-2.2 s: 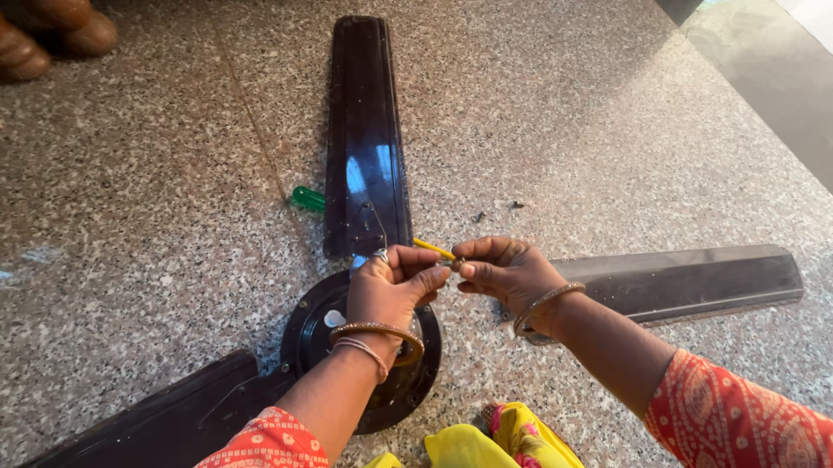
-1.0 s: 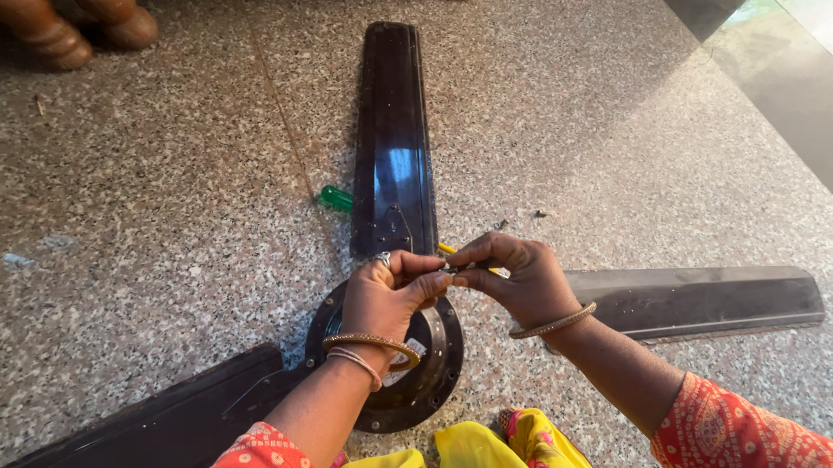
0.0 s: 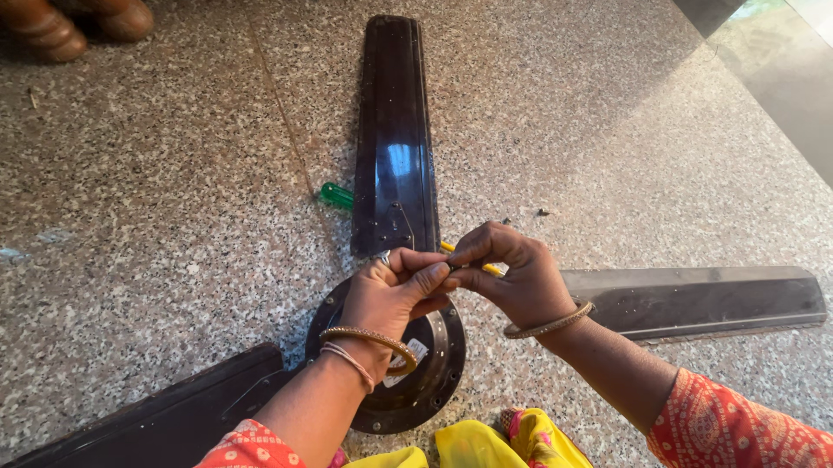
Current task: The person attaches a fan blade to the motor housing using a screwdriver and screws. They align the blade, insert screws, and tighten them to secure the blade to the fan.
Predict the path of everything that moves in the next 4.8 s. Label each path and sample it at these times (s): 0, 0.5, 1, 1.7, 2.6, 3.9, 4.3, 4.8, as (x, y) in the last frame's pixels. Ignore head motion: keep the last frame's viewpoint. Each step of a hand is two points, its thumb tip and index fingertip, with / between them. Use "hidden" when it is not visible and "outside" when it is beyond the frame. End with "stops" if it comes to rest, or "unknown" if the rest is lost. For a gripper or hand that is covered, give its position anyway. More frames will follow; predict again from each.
round black ceiling fan motor housing: (391, 359) (391, 359) (391, 359) (391, 359) (376, 349) (376, 349) (376, 351) (402, 351)
small metal screw: (453, 266) (439, 267) (432, 256) (406, 260) (404, 243) (426, 222) (385, 263) (391, 265)
left hand: (439, 268)/(442, 263) (442, 274)/(426, 267) (407, 240)/(402, 243) (374, 281)/(359, 272) (377, 281)/(370, 281) (375, 278)/(368, 281) (376, 278)/(369, 281) (401, 274)/(390, 272)
right hand: (453, 279)/(460, 265) (448, 289)/(439, 261) (442, 266)/(442, 251) (413, 260)/(411, 259) (407, 243)/(411, 236) (429, 226)/(436, 219) (388, 264)/(393, 253) (408, 271)/(409, 254)

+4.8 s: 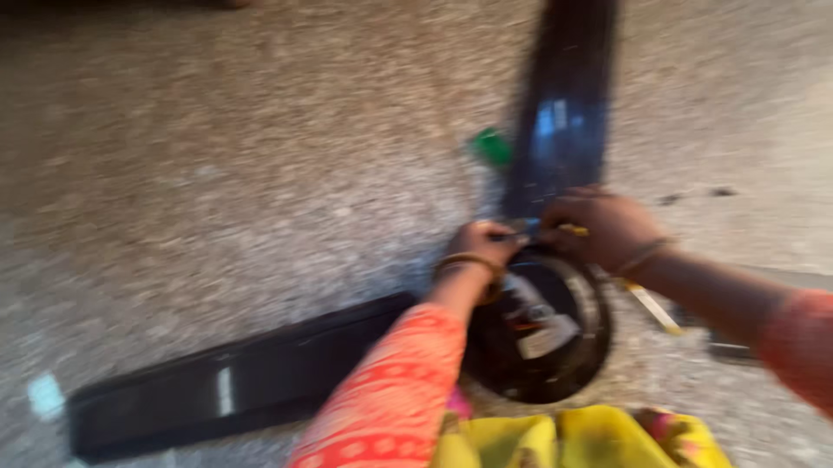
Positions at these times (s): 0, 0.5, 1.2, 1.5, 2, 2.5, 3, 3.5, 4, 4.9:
round black ceiling fan motor housing: (535, 322) (523, 322) stops
left hand: (523, 240)/(509, 237) (511, 239)/(498, 238) (514, 240)/(498, 239) (513, 241)/(498, 239) (510, 244)/(494, 240) stops
right hand: (541, 239)/(543, 222) (539, 239)/(538, 226) (536, 235)/(537, 222) (539, 236)/(539, 222) (539, 236)/(537, 226) (529, 241)/(523, 230) (515, 241)/(515, 229) (519, 246)/(520, 235) (514, 243)/(517, 230) (520, 241)/(524, 232)

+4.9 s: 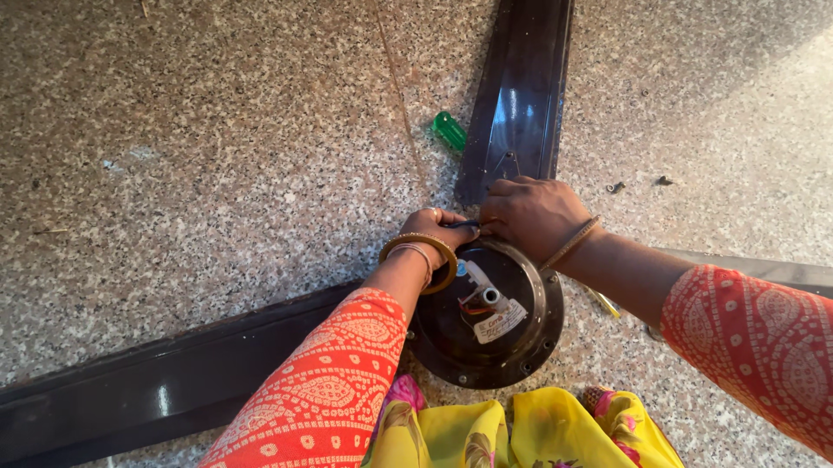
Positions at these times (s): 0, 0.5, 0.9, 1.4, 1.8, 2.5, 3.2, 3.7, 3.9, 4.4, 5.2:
right hand: (485, 230)/(488, 221) (481, 231)/(488, 216) (480, 229)/(488, 216) (480, 229)/(490, 214) (486, 234)/(487, 216) (483, 224)/(484, 216) (473, 228)/(478, 214) stops

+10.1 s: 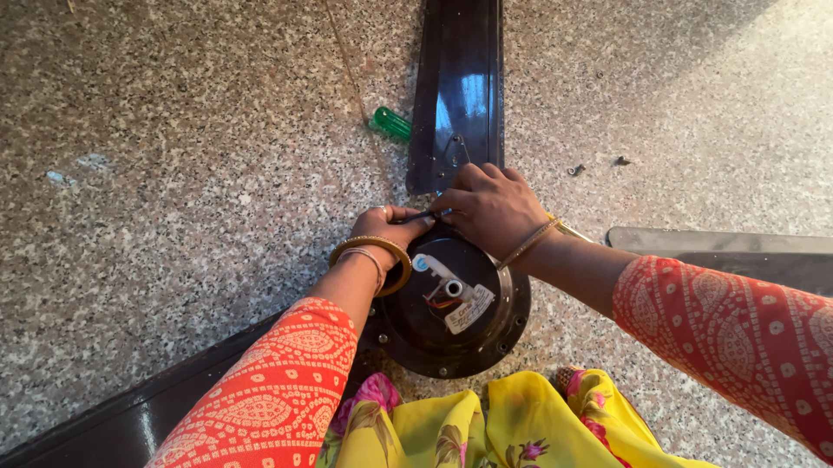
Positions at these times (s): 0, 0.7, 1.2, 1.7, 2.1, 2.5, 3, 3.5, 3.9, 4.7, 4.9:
round black ceiling fan motor housing: (452, 298) (452, 297) (452, 295) (447, 287) (446, 281) (441, 267) (420, 240) (414, 230) stops
dark brown fan blade: (458, 75) (458, 75) (451, 75) (421, 74) (392, 73) (384, 66) (359, 54) (351, 48) stops
small metal screw: hidden (438, 215) (437, 213) (419, 209) (410, 207) (405, 194) (380, 173) (376, 162) stops
left hand: (428, 223)/(420, 221) (428, 221)/(421, 218) (422, 222)/(415, 220) (404, 219)/(399, 215) (398, 220)/(391, 217) (394, 207)/(387, 203) (365, 186)/(361, 181) (355, 181)/(353, 173) (385, 173)/(370, 144) (494, 179)/(494, 155) (523, 205)/(526, 184)
right hand: (444, 223)/(435, 208) (441, 224)/(443, 207) (481, 231)/(477, 193) (501, 247)/(504, 202) (500, 246)/(499, 231) (497, 229)/(497, 210) (490, 208)/(484, 179) (482, 220)/(470, 191) (472, 245)/(462, 196) (551, 243)/(551, 190) (582, 262)/(582, 208)

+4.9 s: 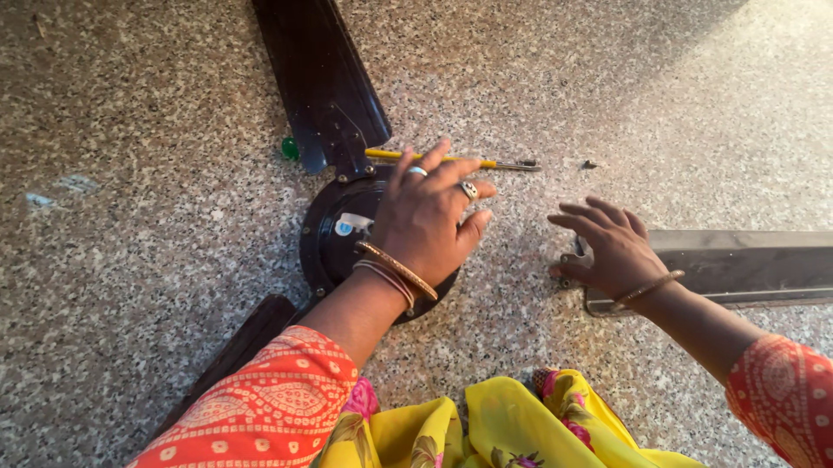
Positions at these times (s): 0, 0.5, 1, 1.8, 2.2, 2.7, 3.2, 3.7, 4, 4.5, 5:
dusty dark brown fan blade: (722, 269) (725, 263) (718, 260) (677, 253) (660, 254) (642, 254) (655, 263) (654, 266) (650, 267) (637, 266) (638, 265)
left hand: (487, 216)/(490, 195) (500, 260)/(504, 242) (509, 274)/(514, 240) (501, 236)/(498, 224) (482, 235)/(480, 224) (444, 219)/(456, 199) (441, 257)/(453, 241) (438, 269)/(448, 257) (437, 278)/(452, 255) stops
right hand: (551, 269)/(550, 216) (573, 292)/(559, 243) (560, 284)/(549, 235) (517, 288)/(519, 183) (581, 316)/(551, 189) (566, 305)/(526, 200) (569, 321)/(520, 220) (564, 324)/(517, 223) (562, 322)/(515, 223) (557, 319)/(512, 221) (537, 289)/(526, 218)

